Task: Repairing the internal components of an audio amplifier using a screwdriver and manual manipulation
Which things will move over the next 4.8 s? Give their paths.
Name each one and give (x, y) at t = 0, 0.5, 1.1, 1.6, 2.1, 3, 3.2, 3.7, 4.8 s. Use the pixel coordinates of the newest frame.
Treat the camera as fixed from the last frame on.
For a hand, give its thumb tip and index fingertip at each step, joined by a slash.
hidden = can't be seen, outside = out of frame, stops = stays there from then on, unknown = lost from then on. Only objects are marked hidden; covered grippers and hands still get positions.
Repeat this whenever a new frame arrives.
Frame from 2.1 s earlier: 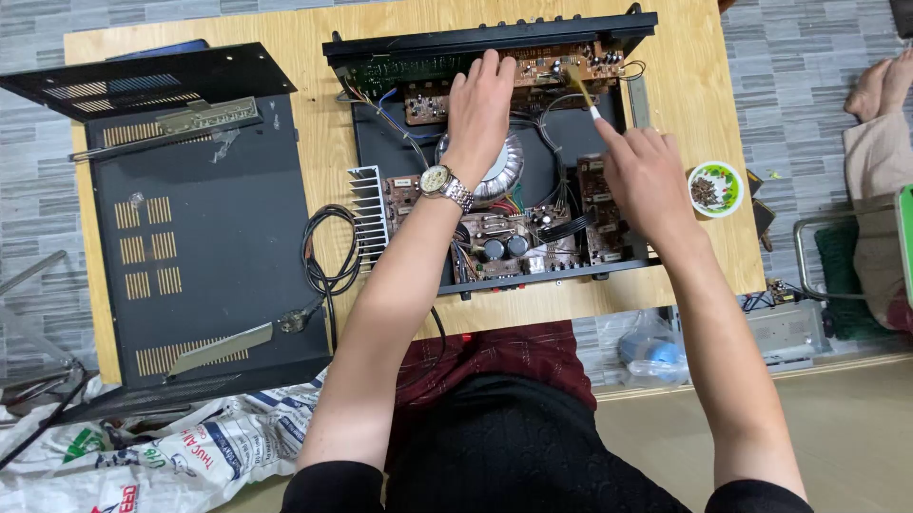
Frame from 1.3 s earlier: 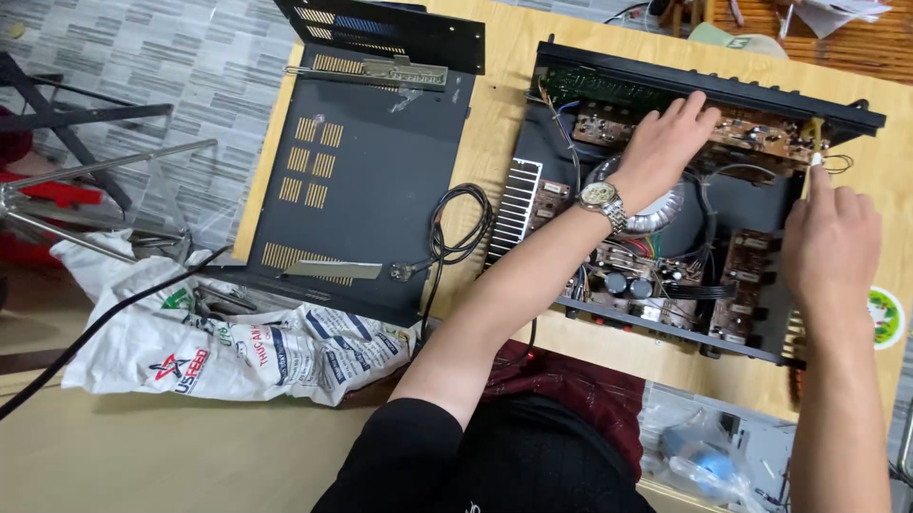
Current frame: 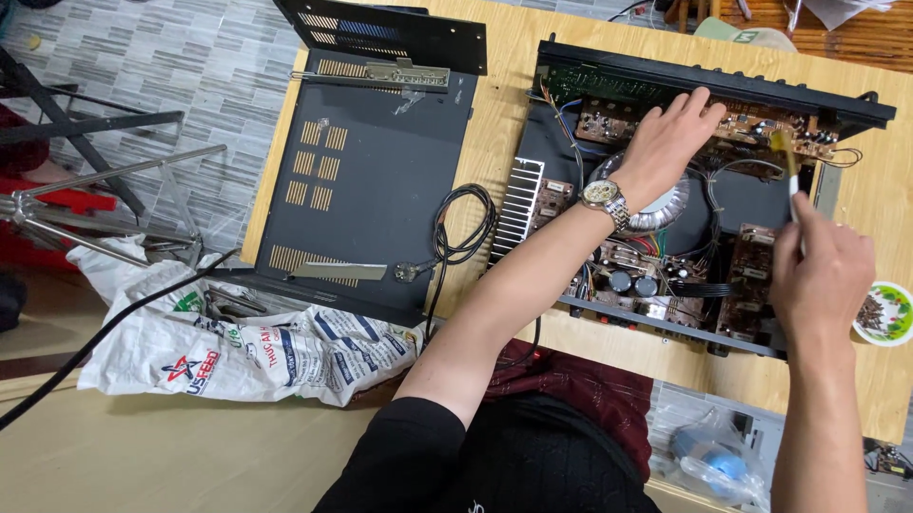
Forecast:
yellow and white toothbrush: (793, 181) (786, 171) (806, 169) (802, 162) (802, 176) (800, 160) (775, 146) (721, 153) (710, 167)
left hand: (663, 140)/(709, 120) (657, 140)/(708, 122) (653, 141)/(710, 118) (655, 145)/(712, 119) (674, 138)/(709, 122) (656, 146)/(709, 120) (657, 143)/(709, 119) (694, 132)/(707, 123) (690, 136)/(689, 108)
right hand: (795, 223)/(794, 201) (785, 217)/(790, 180) (797, 219)/(809, 185) (795, 221)/(802, 179) (787, 230)/(799, 191) (818, 214)/(811, 174) (790, 190)/(781, 152) (709, 203)/(715, 164) (714, 223)/(713, 184)

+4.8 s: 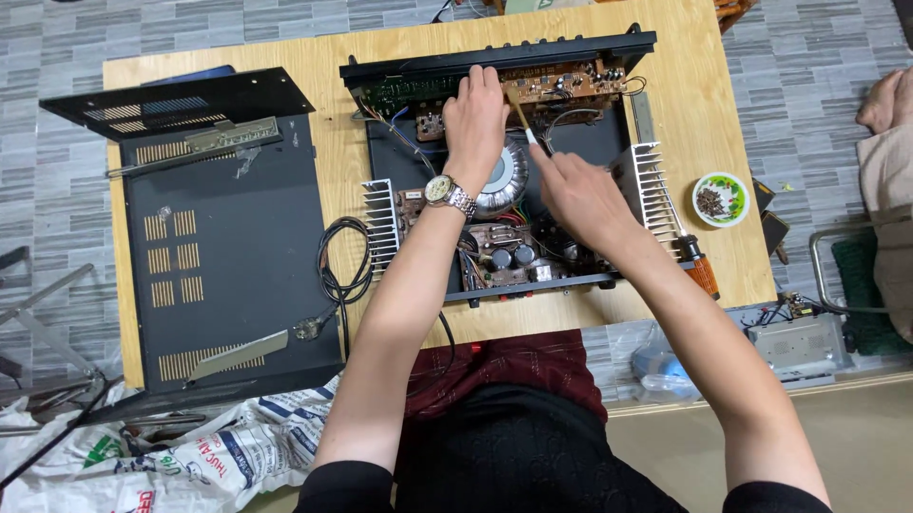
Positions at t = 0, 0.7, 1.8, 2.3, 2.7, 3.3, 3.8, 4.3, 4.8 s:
yellow and white toothbrush: (528, 133) (528, 124) (532, 131) (536, 123) (535, 127) (536, 130) (533, 128) (548, 119) (556, 124)
right hand: (551, 179)/(536, 146) (542, 175)/(533, 135) (553, 179)/(539, 145) (561, 171)/(547, 136) (558, 172)/(549, 141) (555, 162)/(554, 147) (551, 161)/(549, 143) (569, 148)/(563, 133) (577, 153)/(570, 137)

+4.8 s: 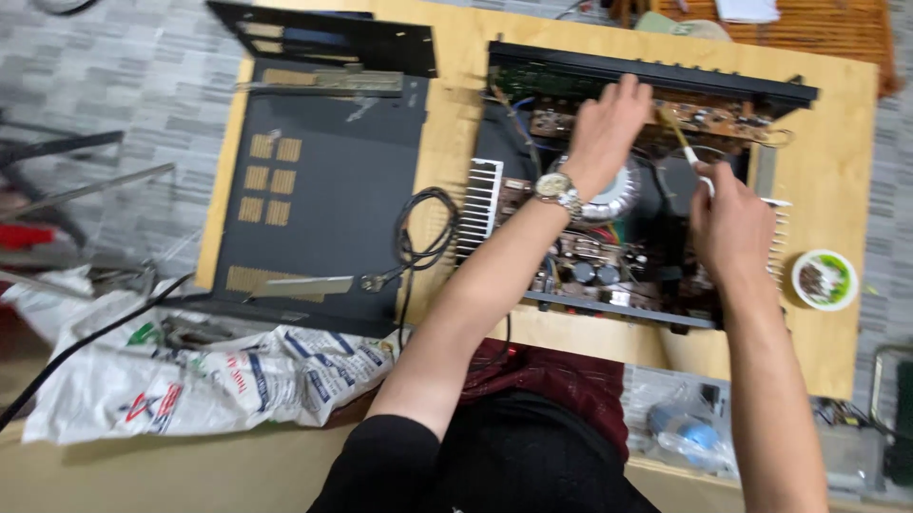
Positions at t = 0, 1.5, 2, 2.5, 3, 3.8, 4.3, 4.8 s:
left hand: (616, 123)/(637, 98) (609, 116)/(635, 102) (613, 118)/(639, 102) (632, 119)/(639, 106) (611, 116)/(639, 106) (624, 110)/(644, 104) (613, 116)/(645, 98) (638, 111)/(655, 94)
right hand: (701, 187)/(699, 169) (683, 188)/(687, 177) (684, 185)/(689, 168) (684, 181)/(691, 166) (697, 178)/(702, 162) (694, 177)/(697, 173) (701, 173)/(705, 159) (691, 173)/(692, 163)

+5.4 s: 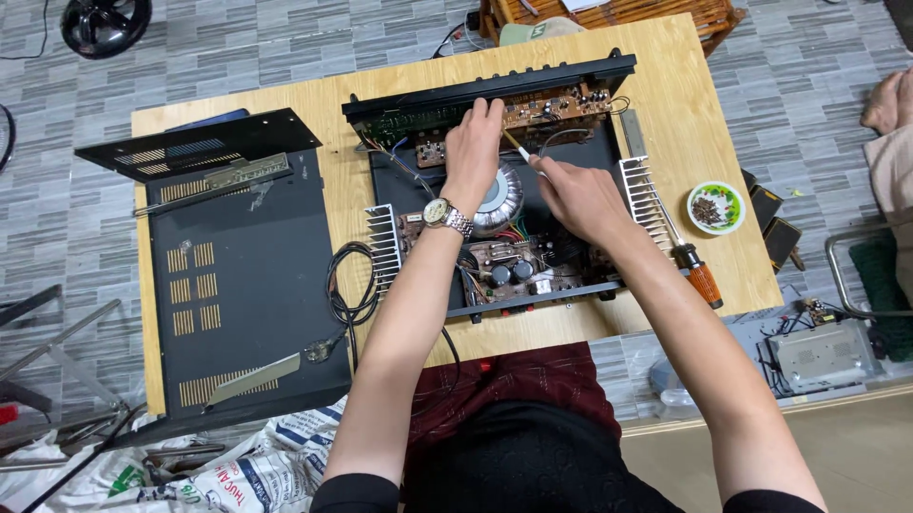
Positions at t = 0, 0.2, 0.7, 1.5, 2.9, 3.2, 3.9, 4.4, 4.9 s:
yellow and white toothbrush: (522, 151) (521, 149) (528, 145) (521, 150) (519, 127) (517, 125) (531, 133) (531, 136) (550, 107)
left hand: (497, 134)/(498, 110) (494, 133)/(496, 110) (497, 125)/(500, 101) (502, 140)/(529, 115) (530, 145)/(568, 114) (533, 145)/(563, 113) (502, 128)/(473, 127) (499, 128)/(475, 127) (505, 133)/(476, 131)
right hand: (541, 179)/(540, 173) (544, 175)/(538, 170) (547, 171)/(541, 159) (543, 173)/(532, 156) (553, 155)/(556, 155) (553, 152)/(551, 154) (551, 154)/(548, 144) (551, 156)/(546, 144) (574, 131)/(570, 128)

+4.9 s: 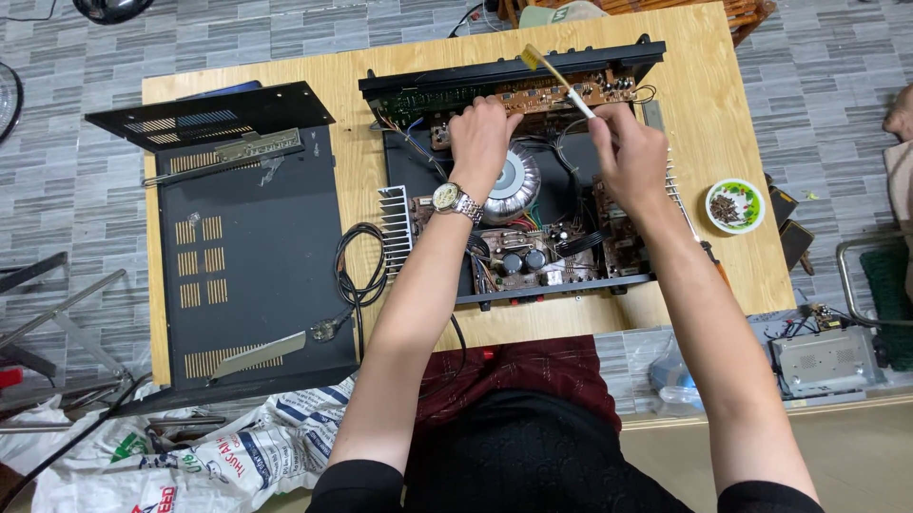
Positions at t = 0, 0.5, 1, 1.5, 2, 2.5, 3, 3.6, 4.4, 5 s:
yellow and white toothbrush: (573, 94) (607, 101) (591, 97) (606, 95) (588, 97) (596, 92) (592, 95) (589, 95) (609, 90) (619, 82)
thin grey cable with connector: (575, 125) (575, 125) (566, 122) (565, 113) (561, 114) (565, 112) stops
left hand: (523, 119)/(493, 116) (549, 118)/(540, 122) (553, 131)/(544, 120) (548, 124)/(534, 113) (544, 120)/(534, 108) (553, 113)/(544, 111) (549, 121)/(541, 112) (550, 132)/(538, 114) (539, 126)/(531, 110) (539, 128)/(531, 106)
right hand: (597, 120)/(593, 117) (588, 121)/(603, 117) (581, 119)/(579, 122) (594, 109)/(573, 118) (573, 113)/(571, 136) (581, 107)/(581, 133) (579, 110)/(569, 127) (577, 112)/(577, 136) (594, 103)/(575, 115) (604, 92)/(593, 116)

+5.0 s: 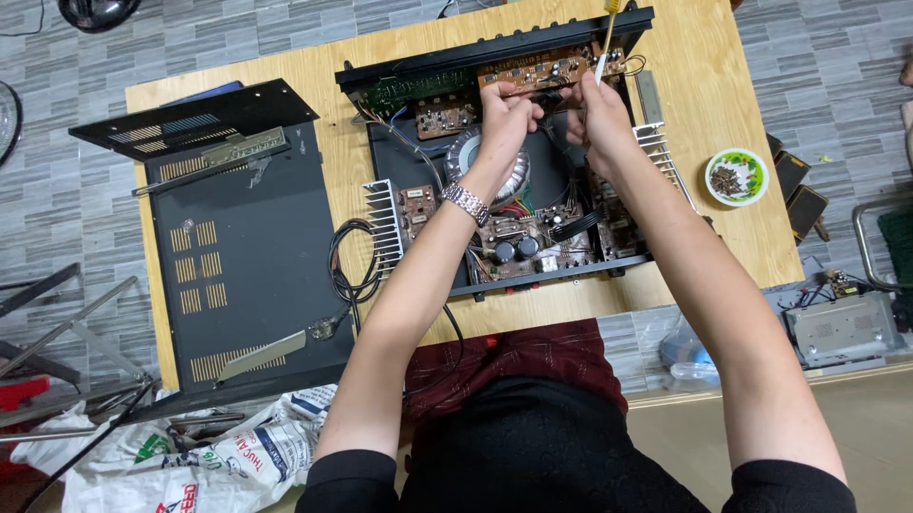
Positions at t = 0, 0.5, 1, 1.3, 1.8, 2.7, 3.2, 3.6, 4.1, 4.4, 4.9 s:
yellow and white toothbrush: (603, 58) (607, 59) (607, 59) (607, 57) (610, 57) (608, 61) (573, 74) (573, 72) (567, 77) (574, 84) (591, 118)
left hand: (524, 113)/(514, 90) (528, 107)/(516, 90) (529, 107)/(516, 90) (529, 107)/(517, 88) (529, 102)/(517, 87) (545, 97)/(530, 86) (547, 103)/(532, 91) (548, 103)/(546, 86) (547, 106)/(548, 101) (546, 113)/(552, 107) (527, 118)/(546, 103)
right hand: (588, 70)/(579, 96) (594, 68)/(584, 97) (594, 68)/(582, 96) (594, 67)/(582, 95) (595, 66)/(587, 95) (587, 74)/(586, 96) (566, 96)/(572, 117) (565, 91)/(561, 109) (563, 97)/(568, 109) (576, 105)/(591, 100) (609, 130)/(602, 116)

